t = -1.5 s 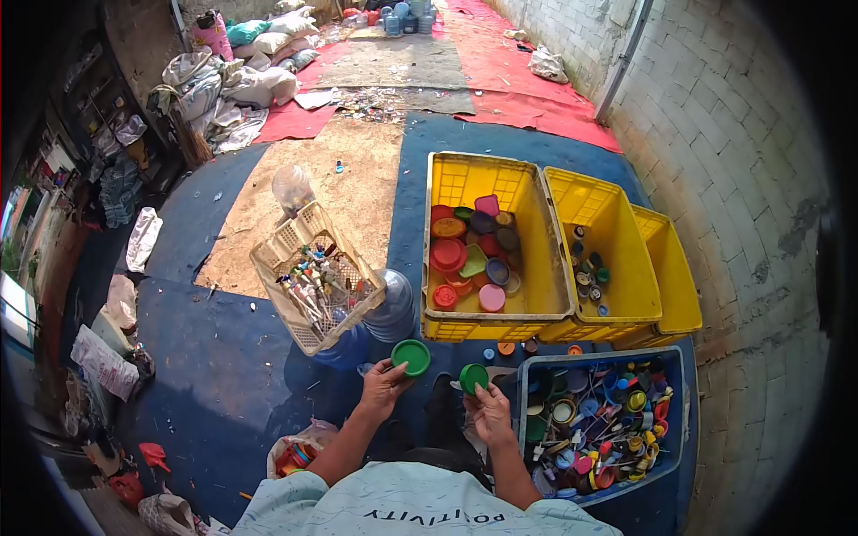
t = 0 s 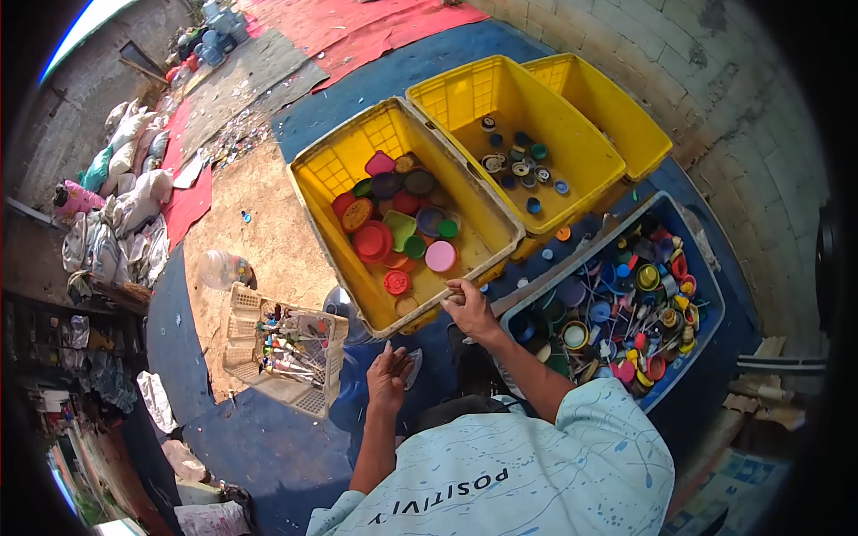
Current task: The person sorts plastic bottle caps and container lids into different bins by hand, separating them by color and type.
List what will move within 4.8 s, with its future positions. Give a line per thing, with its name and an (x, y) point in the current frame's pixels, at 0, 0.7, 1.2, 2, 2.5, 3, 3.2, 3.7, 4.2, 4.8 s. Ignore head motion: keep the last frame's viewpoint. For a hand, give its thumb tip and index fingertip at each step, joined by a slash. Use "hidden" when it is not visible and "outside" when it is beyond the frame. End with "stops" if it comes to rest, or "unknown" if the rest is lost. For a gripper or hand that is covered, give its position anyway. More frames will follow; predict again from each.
large green lid: (553, 368) (553, 368) (553, 368) (553, 368) (553, 368) (553, 368) (547, 359) (547, 352) (547, 346) (517, 420)
left hand: (386, 347)/(394, 351) (458, 441)/(456, 452) (580, 424)/(576, 417) (586, 421)/(582, 416) (577, 396)/(563, 391) (565, 374)/(551, 375) (561, 367)/(555, 370) (568, 360)/(557, 360) (581, 365)/(564, 370) (546, 462)/(539, 452)
right hand: (443, 300)/(450, 283) (544, 450)/(553, 449) (655, 396)/(654, 396) (571, 338)/(563, 335) (581, 336)/(577, 334) (638, 354)/(630, 350) (639, 361)/(633, 356) (642, 362)/(636, 357) (658, 373)/(652, 366) (634, 400)/(631, 393)

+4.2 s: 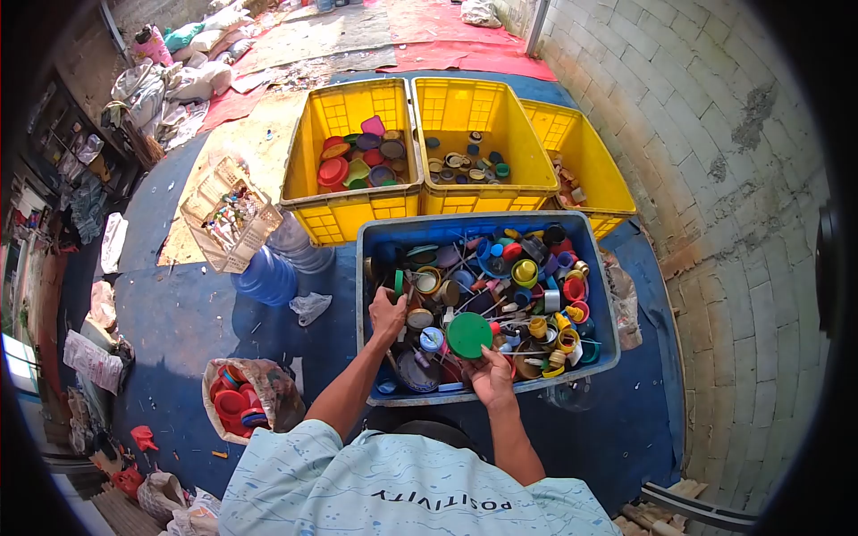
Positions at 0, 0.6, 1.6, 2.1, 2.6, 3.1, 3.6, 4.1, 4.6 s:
large green lid: (469, 335) (456, 314) (345, 265) (375, 185) (383, 171) stops
large green lid: (398, 283) (339, 327) (288, 263) (329, 187) (331, 150) stops
left hand: (408, 295)/(393, 294) (319, 343)/(321, 337) (239, 245)/(245, 239) (299, 148)/(302, 148) (286, 173)/(288, 178) (244, 259)/(240, 274) (261, 302)/(264, 311) (400, 314)/(404, 317) (434, 325)/(435, 326)
right hand: (485, 347)/(481, 338) (436, 345)/(436, 336) (288, 241)/(305, 238) (345, 140)/(357, 142) (331, 175)/(343, 174) (280, 255)/(288, 252) (317, 332)/(327, 321) (526, 364)/(530, 358) (582, 342)/(585, 335)

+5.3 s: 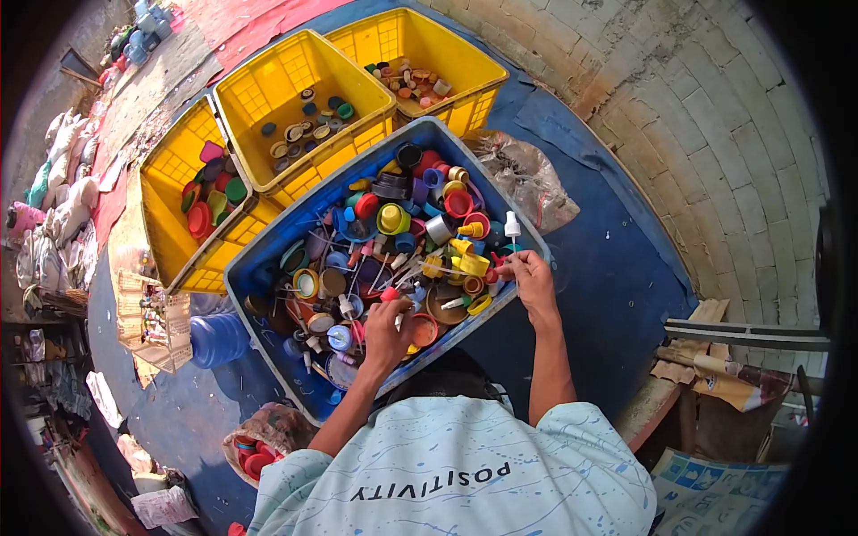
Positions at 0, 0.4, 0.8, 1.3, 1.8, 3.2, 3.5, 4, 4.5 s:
white pump with tube: (512, 228) (546, 265) (540, 269) (427, 246) (368, 277) (158, 432) (147, 386) (135, 313) hidden
red and white trigger sprayer: hidden hidden (506, 271) (336, 294) (282, 349) (161, 471) (138, 411) (112, 332) hidden
left hand: (408, 312)/(407, 305) (491, 284)/(501, 265) (468, 287)/(465, 283) (352, 328)/(365, 332) (316, 375)/(330, 372) (189, 474)/(186, 467) (163, 420)/(162, 415) (128, 347)/(134, 351) (151, 367)/(159, 371)
right hand: (512, 256)/(507, 260) (535, 291)/(530, 294) (524, 292)/(522, 294) (420, 280)/(420, 279) (369, 308)/(365, 310) (174, 449)/(174, 444) (159, 401)/(160, 398) (143, 331)/(149, 320) (155, 340)/(161, 335)

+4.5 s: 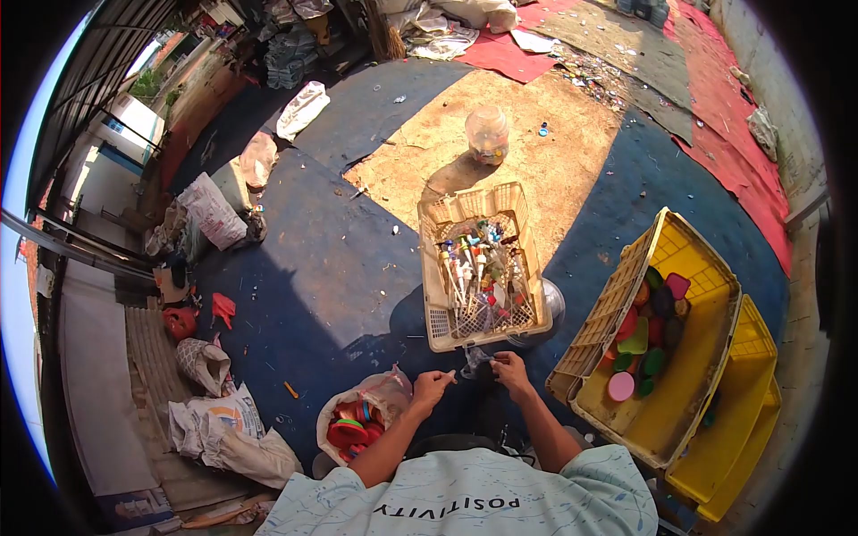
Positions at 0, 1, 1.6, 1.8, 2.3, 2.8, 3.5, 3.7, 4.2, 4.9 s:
light blue cap: outside outside outside outside outside outside outside outside outside (694, 522)
translucent gray cap: hidden hidden hidden hidden hidden hidden hidden outside outside (703, 510)
left hand: (453, 373)/(452, 382) (415, 515)/(414, 519) outside outside outside outside outside outside outside (680, 530)/(677, 521)
right hand: (491, 361)/(495, 356) outside outside outside outside outside outside outside outside (692, 532)/(687, 522)

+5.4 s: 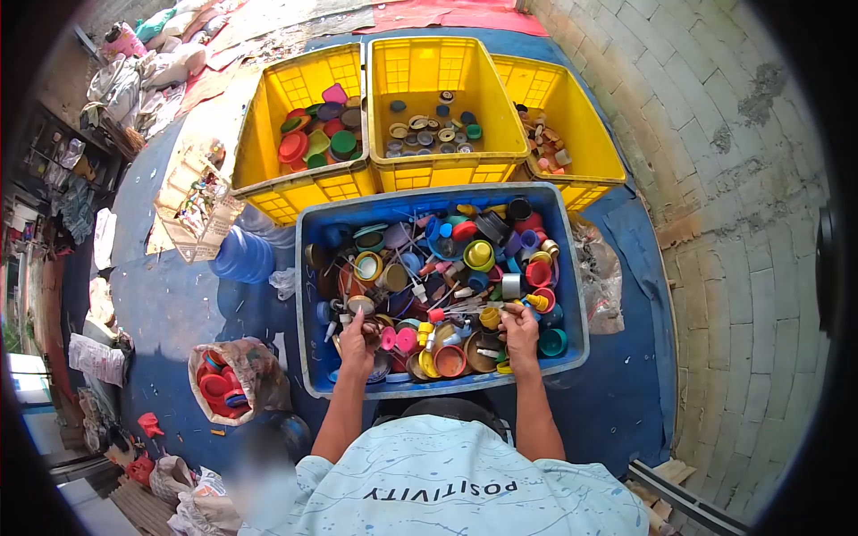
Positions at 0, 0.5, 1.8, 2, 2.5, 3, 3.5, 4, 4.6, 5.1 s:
dark gray plastic piece: hidden (475, 283) (475, 295) (495, 324) (540, 301) (588, 283) (579, 297) (575, 320) (619, 247) hidden
round dark gray cap: (491, 225) (491, 225) (491, 225) (491, 225) (496, 227) (509, 229) (514, 283) (508, 306) (571, 231) (584, 153)
left hand: (359, 309)/(367, 328) (354, 336)/(366, 339) (402, 311)/(402, 311) (431, 294)/(429, 294) (492, 220)/(488, 224) (514, 227)/(511, 229) (536, 304)/(522, 289) (526, 332)/(515, 319) (586, 242)/(579, 240) (536, 199)/(531, 199)
right hand: (504, 313)/(506, 307) (470, 281)/(474, 275) (473, 309)/(482, 296) (485, 341)/(492, 327) (535, 317)/(535, 304) (592, 300)/(584, 286) (581, 313)/(575, 302) (579, 337)/(573, 325) (624, 255)/(618, 251) (618, 222)/(612, 218)

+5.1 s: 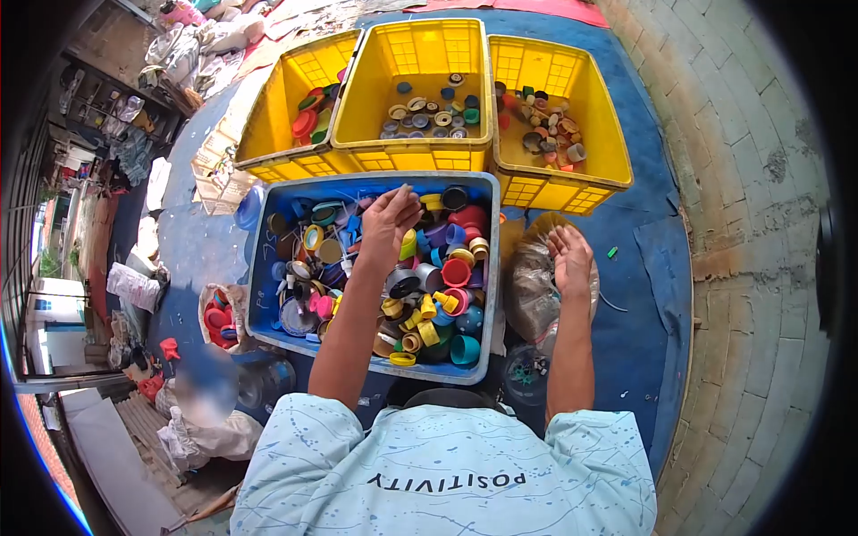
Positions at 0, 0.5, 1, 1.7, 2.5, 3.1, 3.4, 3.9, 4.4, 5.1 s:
yellow nozzle cap: hidden (426, 307) (426, 307) (445, 296) (490, 317) (516, 273) (572, 132) hidden hidden hidden
pale yellow cap: hidden (389, 307) (389, 307) (389, 307) (393, 302) (476, 248) (540, 117) hidden hidden hidden
left hand: (402, 190)/(407, 190) (346, 320)/(349, 318) (301, 313)/(305, 311) (372, 324)/(368, 317) (403, 306)/(382, 292) (471, 243)/(475, 242) (523, 114)/(521, 123) (365, 212)/(375, 213) (330, 288)/(338, 286) (310, 301)/(316, 299)
right hand: (567, 230)/(567, 224) (453, 303)/(457, 293) (422, 325)/(431, 316) (419, 313)/(430, 298) (489, 324)/(497, 317) (525, 276)/(525, 271) (580, 149)/(574, 146) (550, 247)/(551, 243) (461, 274)/(469, 268) (431, 252)/(439, 262)

